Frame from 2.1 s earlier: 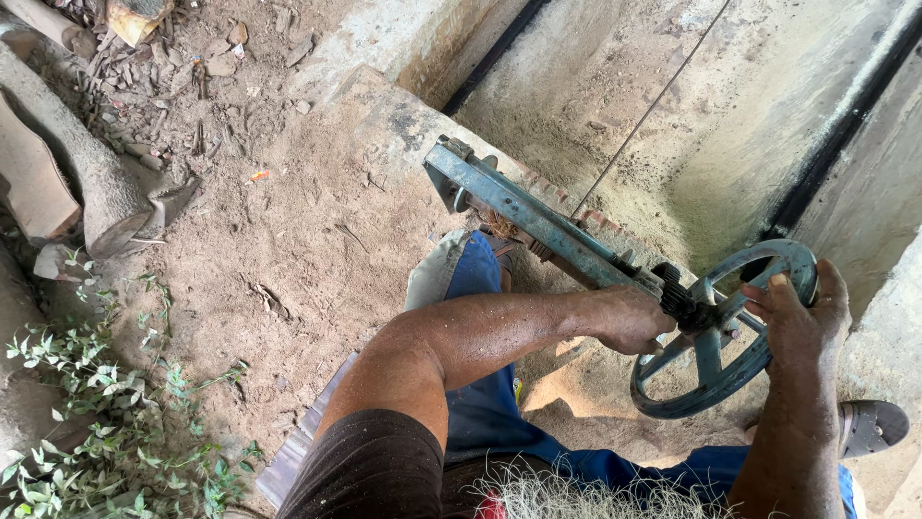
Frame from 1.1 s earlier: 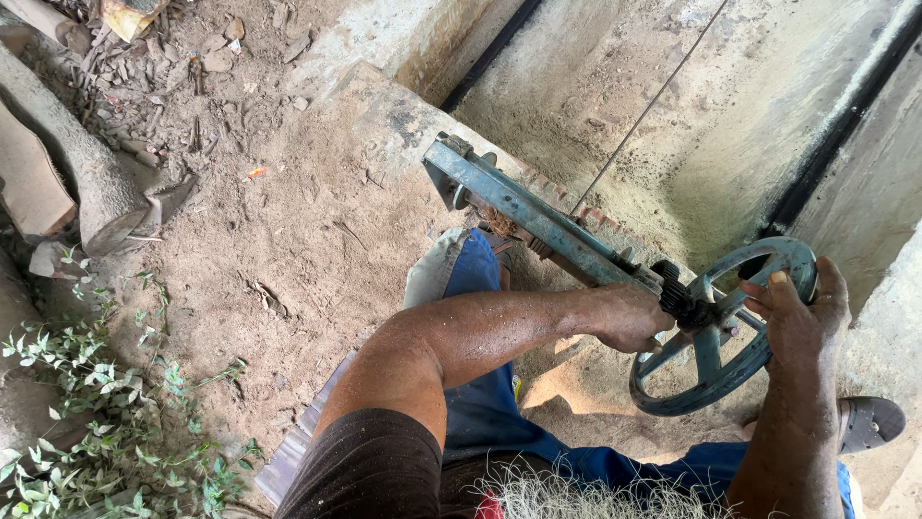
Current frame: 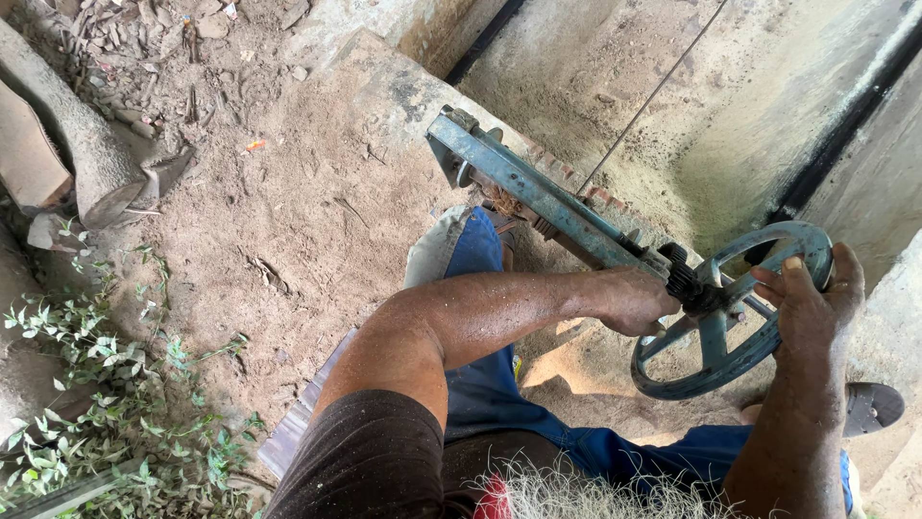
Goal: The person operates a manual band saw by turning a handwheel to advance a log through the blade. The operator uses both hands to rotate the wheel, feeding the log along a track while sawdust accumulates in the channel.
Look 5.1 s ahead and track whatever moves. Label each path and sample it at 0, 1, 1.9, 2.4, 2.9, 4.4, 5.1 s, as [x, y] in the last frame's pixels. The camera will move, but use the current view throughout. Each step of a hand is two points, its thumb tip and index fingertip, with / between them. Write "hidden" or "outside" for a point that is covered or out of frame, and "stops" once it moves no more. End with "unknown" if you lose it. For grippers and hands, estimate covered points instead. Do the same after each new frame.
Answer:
left hand: [660, 340]/[662, 315] [656, 341]/[655, 316] [658, 341]/[655, 317] [661, 340]/[656, 319] [668, 335]/[678, 314] [662, 337]/[686, 318] [661, 337]/[666, 316]
right hand: [794, 262]/[838, 249] [797, 267]/[846, 252] [799, 265]/[849, 252] [798, 268]/[848, 251] [783, 278]/[802, 260] [779, 276]/[793, 258] [782, 277]/[801, 257]

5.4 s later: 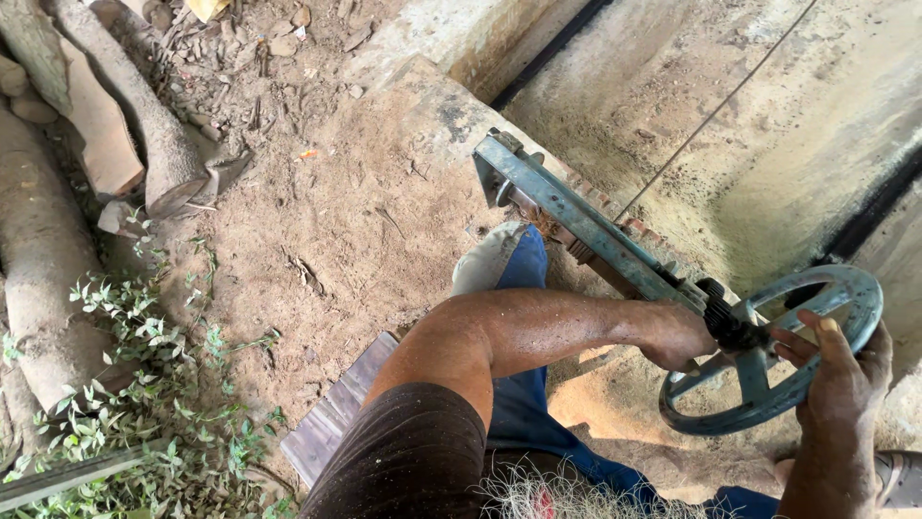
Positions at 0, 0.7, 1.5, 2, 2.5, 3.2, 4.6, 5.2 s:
blue spoked metal handwheel: [771, 349] [773, 351] [784, 354] [795, 349] [802, 344] [802, 332] [813, 331] [822, 335]
left hand: [692, 377]/[697, 355] [690, 379]/[693, 360] [689, 376]/[687, 358] [696, 376]/[695, 353] [702, 372]/[703, 349] [709, 364]/[709, 342] [717, 367]/[711, 342] [701, 364]/[703, 351]
right hand: [825, 330]/[851, 309] [830, 330]/[852, 307] [838, 324]/[876, 306] [854, 319]/[892, 302] [864, 313]/[901, 295] [869, 298]/[878, 284] [888, 305]/[900, 279] [893, 301]/[905, 276]

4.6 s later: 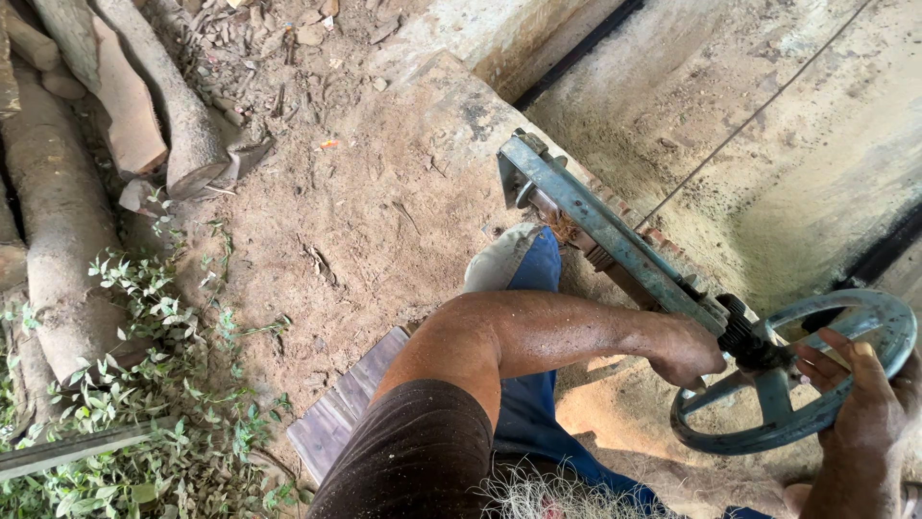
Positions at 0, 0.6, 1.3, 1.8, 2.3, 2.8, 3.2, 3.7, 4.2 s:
left hand: [702, 396]/[700, 372] [687, 393]/[690, 380] [681, 398]/[673, 373] [684, 394]/[687, 378] [687, 399]/[684, 376] [692, 411]/[697, 392] [686, 413]/[683, 392] stops
right hand: [860, 354]/[874, 330] [862, 352]/[877, 329] [856, 354]/[896, 337] [863, 347]/[884, 323] [861, 346]/[887, 322] [856, 347]/[891, 328] [859, 348]/[893, 330] [856, 345]/[880, 324] [858, 346]/[879, 325]

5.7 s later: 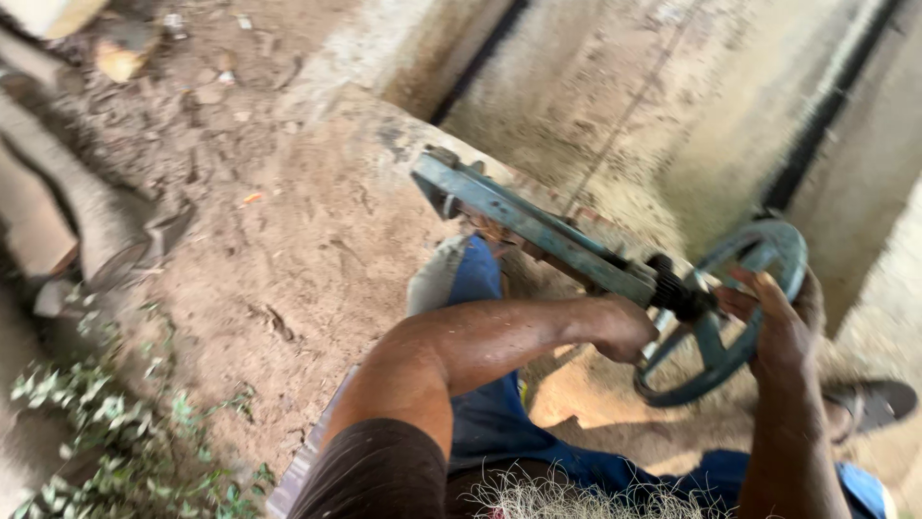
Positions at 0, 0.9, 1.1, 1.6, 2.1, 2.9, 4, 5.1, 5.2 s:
left hand: [635, 364]/[635, 345] [621, 363]/[617, 345] [625, 359]/[627, 340] [676, 184]/[658, 97] [668, 186]/[663, 105] [683, 253]/[693, 212] [698, 269]/[703, 238] [707, 287]/[695, 269] [716, 291]/[703, 274]
right hand: [764, 277]/[772, 253] [752, 270]/[725, 267] [754, 270]/[786, 247] [768, 264]/[810, 245] [777, 263]/[818, 251] [773, 264]/[810, 251] [786, 262]/[797, 238] [783, 255]/[796, 234] [783, 250]/[790, 231]

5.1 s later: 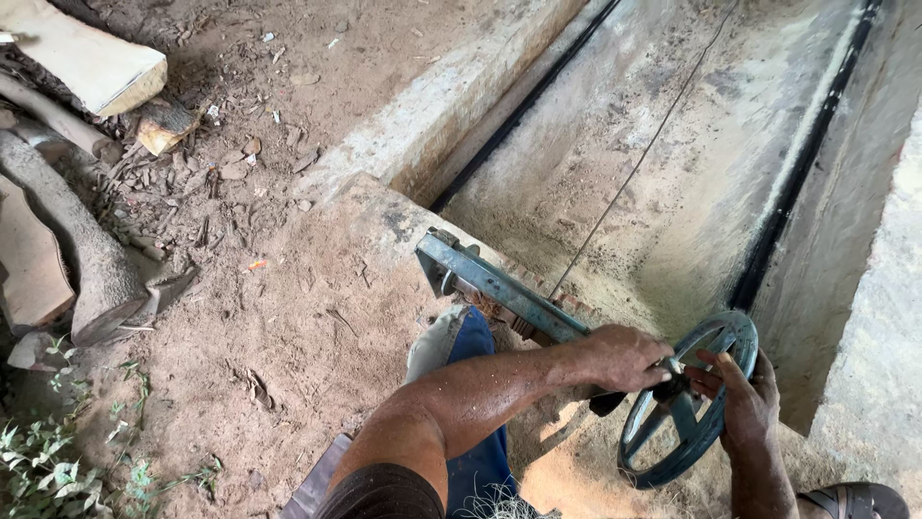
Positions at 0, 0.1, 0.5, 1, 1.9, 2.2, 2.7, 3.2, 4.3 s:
left hand: [668, 381]/[658, 365] [676, 384]/[665, 370] [679, 393]/[670, 375] [663, 387]/[660, 369] [660, 417]/[653, 400] [651, 421]/[647, 402] [643, 419]/[645, 403] [648, 416]/[641, 396] [643, 419]/[641, 396]

